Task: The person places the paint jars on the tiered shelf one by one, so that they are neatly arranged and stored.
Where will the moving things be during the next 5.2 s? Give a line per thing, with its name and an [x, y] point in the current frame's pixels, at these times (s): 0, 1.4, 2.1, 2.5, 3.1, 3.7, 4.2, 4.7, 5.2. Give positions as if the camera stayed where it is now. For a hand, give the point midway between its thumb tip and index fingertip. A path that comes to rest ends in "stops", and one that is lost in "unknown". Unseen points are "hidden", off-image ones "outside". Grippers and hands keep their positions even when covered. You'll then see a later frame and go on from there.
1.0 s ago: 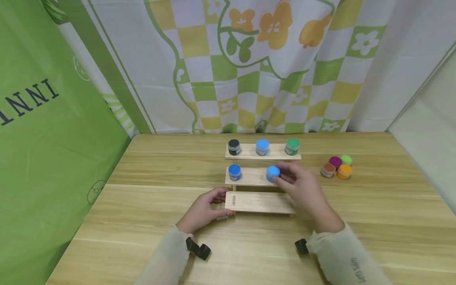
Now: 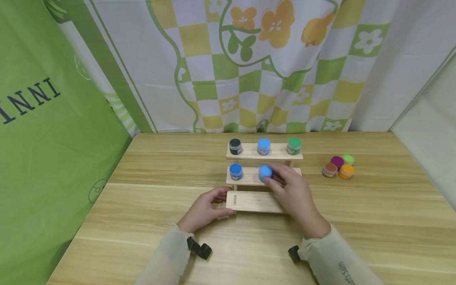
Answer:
right hand: [269, 172] [269, 172] [269, 173] [275, 170] [292, 163] [305, 159] [314, 156] [321, 155] [329, 156]

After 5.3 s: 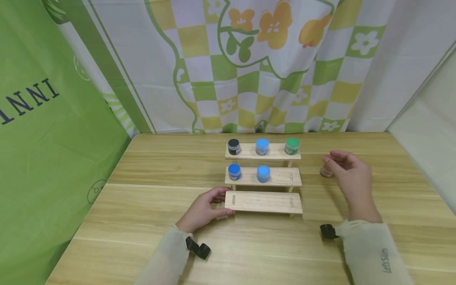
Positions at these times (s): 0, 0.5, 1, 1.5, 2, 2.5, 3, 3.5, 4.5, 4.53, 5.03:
orange paint jar: [345, 170] [345, 170] [345, 170] [345, 170] [345, 170] [345, 170] [346, 170] [346, 169] [338, 166] [337, 166] [331, 167]
right hand: [328, 156] [335, 158] [341, 158] [346, 159] [346, 163] [345, 165] [345, 165] [347, 164] [339, 163] [339, 163] [333, 162]

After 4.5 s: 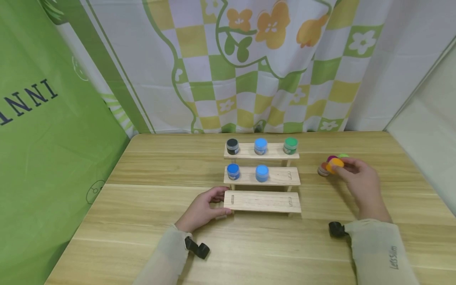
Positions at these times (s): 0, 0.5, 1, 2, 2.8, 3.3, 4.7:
orange paint jar: [335, 165] [329, 166] [324, 166] [309, 168] [298, 171] [295, 171] [292, 172]
right hand: [337, 162] [331, 161] [325, 161] [309, 166] [299, 170] [295, 170] [292, 170]

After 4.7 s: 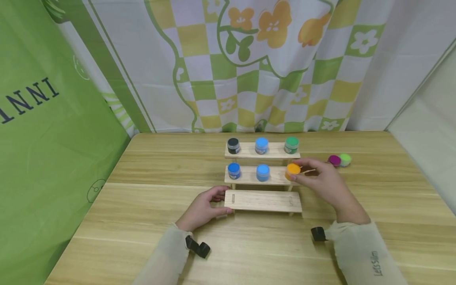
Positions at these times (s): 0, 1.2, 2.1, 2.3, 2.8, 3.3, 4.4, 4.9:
right hand: [293, 170] [304, 168] [317, 158] [318, 158] [322, 159] [323, 160] stops

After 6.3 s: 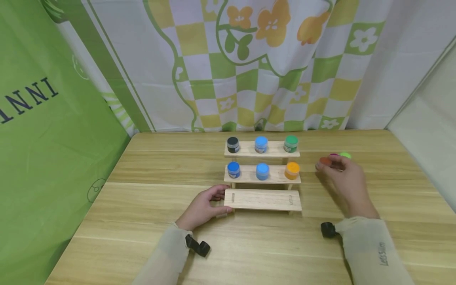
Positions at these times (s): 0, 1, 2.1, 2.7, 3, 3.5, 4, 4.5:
brown paint jar: [324, 163] [321, 154] [285, 165] [262, 179] [251, 186] [243, 194] [242, 197] [239, 197]
right hand: [324, 160] [322, 151] [286, 164] [263, 179] [253, 186] [244, 194] stops

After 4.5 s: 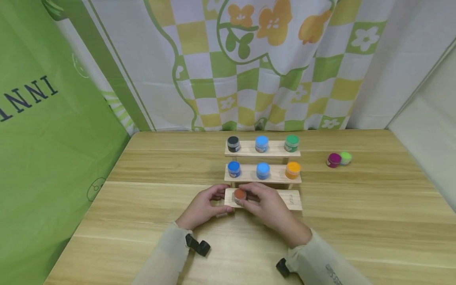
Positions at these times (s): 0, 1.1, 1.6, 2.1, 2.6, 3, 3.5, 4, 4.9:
right hand: [241, 194] [236, 193] [236, 193] [236, 193] [240, 194] [244, 193] [253, 186] [270, 174] [307, 154]

